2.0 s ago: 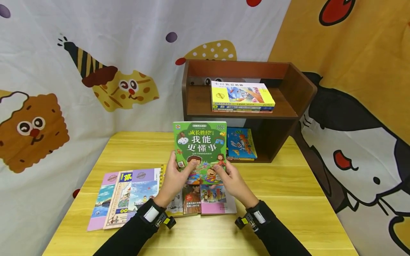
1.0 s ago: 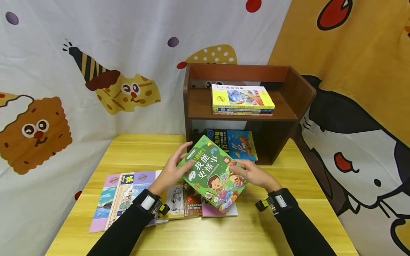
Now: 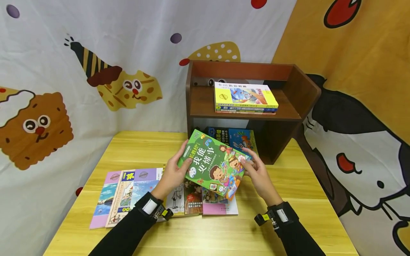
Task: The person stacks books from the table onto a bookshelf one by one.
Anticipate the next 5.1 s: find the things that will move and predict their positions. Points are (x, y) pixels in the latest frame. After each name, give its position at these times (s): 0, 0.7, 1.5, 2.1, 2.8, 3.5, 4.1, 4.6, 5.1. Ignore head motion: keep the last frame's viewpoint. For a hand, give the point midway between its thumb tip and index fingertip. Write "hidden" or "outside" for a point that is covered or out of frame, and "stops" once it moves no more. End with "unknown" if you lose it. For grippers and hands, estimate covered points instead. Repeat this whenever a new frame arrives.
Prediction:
green picture book: (215, 164) (212, 155) (225, 158) (232, 155) (233, 157) (232, 154) (232, 147) (232, 145) (232, 143)
left hand: (190, 151) (186, 149) (203, 154) (212, 151) (216, 161) (213, 165) (212, 157) stops
right hand: (246, 156) (245, 160) (255, 157) (260, 156) (256, 162) (254, 164) (253, 157) (252, 155) (252, 154)

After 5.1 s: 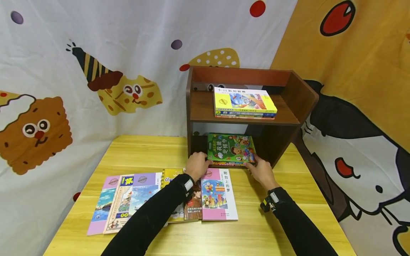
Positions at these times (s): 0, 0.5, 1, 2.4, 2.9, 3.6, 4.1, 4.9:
pink and white book: (218, 193) (218, 193) (218, 193) (219, 193) (220, 191) (218, 181) (217, 178) (222, 177)
left hand: (212, 163) (210, 164) (205, 163) (209, 178) (213, 174) (209, 162) (206, 157) (206, 156)
right hand: (251, 159) (254, 159) (245, 167) (231, 185) (233, 183) (237, 176) (229, 177) (233, 174)

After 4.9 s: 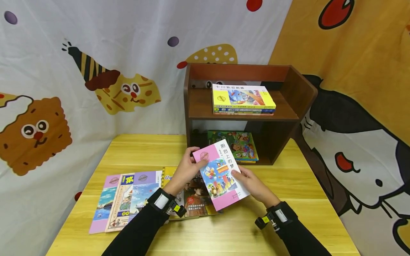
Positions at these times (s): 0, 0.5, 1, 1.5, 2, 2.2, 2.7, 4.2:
pink and white book: (221, 174) (224, 180) (224, 180) (219, 170) (217, 162) (217, 159) (223, 160) (249, 108)
left hand: (205, 154) (206, 155) (208, 157) (202, 153) (196, 150) (196, 150) (201, 152) (223, 104)
right hand: (233, 170) (234, 171) (233, 170) (244, 159) (247, 160) (246, 161) (252, 158) (279, 108)

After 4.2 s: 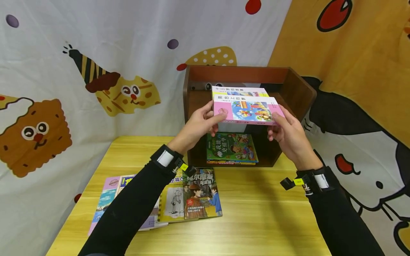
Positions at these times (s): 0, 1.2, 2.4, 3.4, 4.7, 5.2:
pink and white book: (248, 110) (244, 99) (243, 95) stops
yellow Wimpy Kid book: (174, 197) (174, 197) (174, 197) (174, 197) (177, 193) (180, 189)
left hand: (222, 106) (221, 109) (220, 112) (173, 163) (171, 177) (173, 168)
right hand: (278, 110) (271, 107) (270, 109) (246, 156) (198, 191) (200, 192)

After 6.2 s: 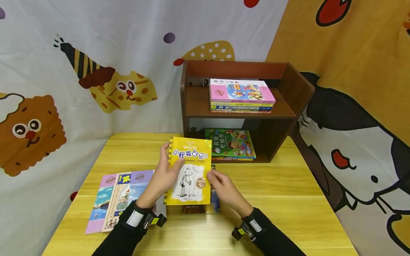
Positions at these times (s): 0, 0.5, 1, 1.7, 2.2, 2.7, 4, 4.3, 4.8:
yellow Wimpy Kid book: (189, 171) (201, 173) (211, 177) (214, 180) (211, 169) (208, 158) (226, 151) (228, 153) (228, 154)
left hand: (178, 150) (188, 153) (189, 151) (197, 159) (190, 152) (185, 149) (207, 147) (209, 149) (215, 161)
right hand: (208, 174) (214, 174) (225, 171) (225, 169) (240, 154) (239, 160) (253, 149) (253, 151) (247, 159)

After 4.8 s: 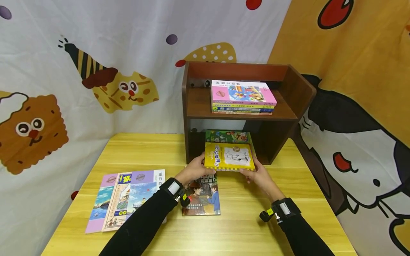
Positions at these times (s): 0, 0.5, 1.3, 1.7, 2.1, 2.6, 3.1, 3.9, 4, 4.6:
yellow Wimpy Kid book: (229, 156) (229, 150) (228, 144) stops
purple and white book with a ship cover: (143, 195) (143, 195) (143, 195) (143, 195) (143, 195) (143, 195) (143, 195) (149, 197) (150, 197) (153, 191)
left hand: (215, 163) (213, 158) (212, 157) (212, 155) (209, 154) (207, 161) (174, 164) (139, 187) (141, 188) (145, 176)
right hand: (248, 161) (247, 159) (245, 154) (245, 152) (249, 153) (238, 161) (229, 175) (229, 181) stops

